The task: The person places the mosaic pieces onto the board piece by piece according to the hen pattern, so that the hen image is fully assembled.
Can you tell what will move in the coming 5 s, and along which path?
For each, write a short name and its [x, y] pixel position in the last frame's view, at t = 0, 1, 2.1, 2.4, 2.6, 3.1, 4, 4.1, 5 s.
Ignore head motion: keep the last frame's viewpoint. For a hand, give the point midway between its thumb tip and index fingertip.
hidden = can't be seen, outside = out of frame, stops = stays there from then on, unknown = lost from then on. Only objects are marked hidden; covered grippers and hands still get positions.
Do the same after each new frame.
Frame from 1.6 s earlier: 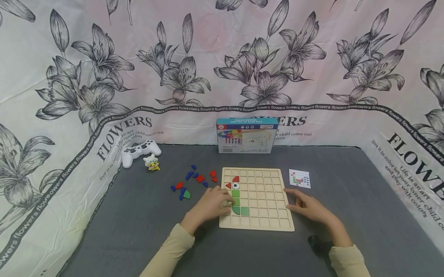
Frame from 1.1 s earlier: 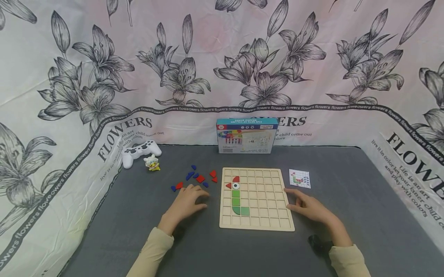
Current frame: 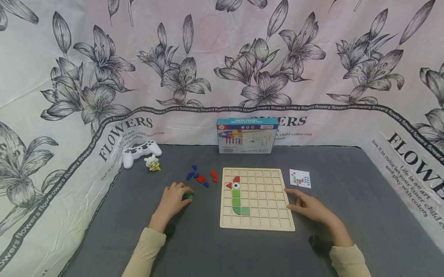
green quarter-circle tile: [189, 196] [215, 198] [247, 207] [255, 210] stops
left hand: [197, 197] [221, 199] [252, 206] [259, 210] [260, 212] [258, 213] [238, 204] [233, 201] [189, 186]

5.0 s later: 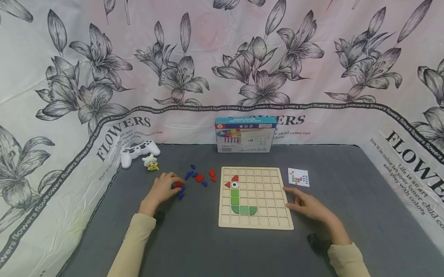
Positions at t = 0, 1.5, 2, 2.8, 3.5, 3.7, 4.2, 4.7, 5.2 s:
red quarter-circle tile: [178, 185] [188, 185] [214, 190] [238, 198] [244, 200] stops
left hand: [187, 186] [195, 186] [220, 192] [244, 198] [249, 202] stops

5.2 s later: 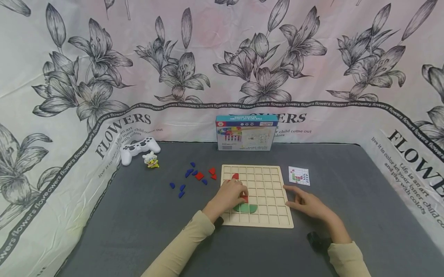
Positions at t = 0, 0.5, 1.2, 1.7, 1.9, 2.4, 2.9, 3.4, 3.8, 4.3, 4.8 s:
red square tile: [200, 176] [200, 176] [200, 176] [200, 176] [200, 176] [199, 176] [201, 177] [219, 182] [238, 191] [250, 197] [253, 199]
left hand: [250, 199] [256, 204] [245, 196] [216, 181] [210, 178] [205, 177] [206, 177] [224, 182] [242, 191] [255, 197] [257, 199]

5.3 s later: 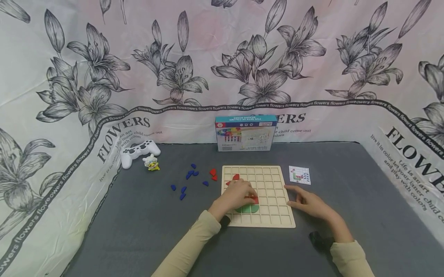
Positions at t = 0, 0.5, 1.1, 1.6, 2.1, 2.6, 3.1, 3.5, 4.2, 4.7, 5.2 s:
red quarter-circle tile: [213, 172] [213, 172] [213, 172] [213, 172] [213, 171] [213, 173] [219, 175] [232, 180] [254, 192] [262, 198] [263, 199]
left hand: [259, 199] [258, 202] [239, 189] [221, 173] [221, 172] [221, 174] [226, 174] [238, 180] [259, 192] [266, 198] [267, 200]

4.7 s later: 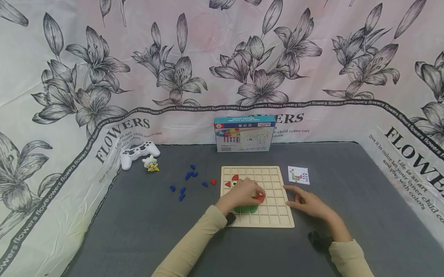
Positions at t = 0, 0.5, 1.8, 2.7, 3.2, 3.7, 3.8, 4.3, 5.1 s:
red triangle tile: [213, 182] [213, 182] hidden [214, 186] [223, 192] [231, 201] [233, 203] [242, 210] [247, 218]
left hand: [265, 199] [266, 200] [223, 183] [219, 185] [228, 192] [236, 200] [238, 201] [248, 209] [252, 217]

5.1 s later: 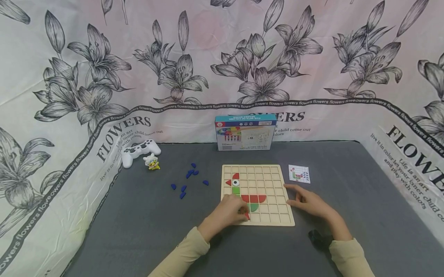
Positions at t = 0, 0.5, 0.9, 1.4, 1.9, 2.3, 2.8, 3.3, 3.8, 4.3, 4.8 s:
blue teardrop tile: [173, 186] [173, 186] [173, 186] [173, 186] [173, 186] [173, 186] [175, 184] [184, 183] [205, 182] [228, 183] [245, 185]
left hand: [252, 216] [253, 216] [244, 210] [219, 200] [192, 188] [177, 188] [179, 185] [188, 182] [208, 181] [232, 184] [249, 186]

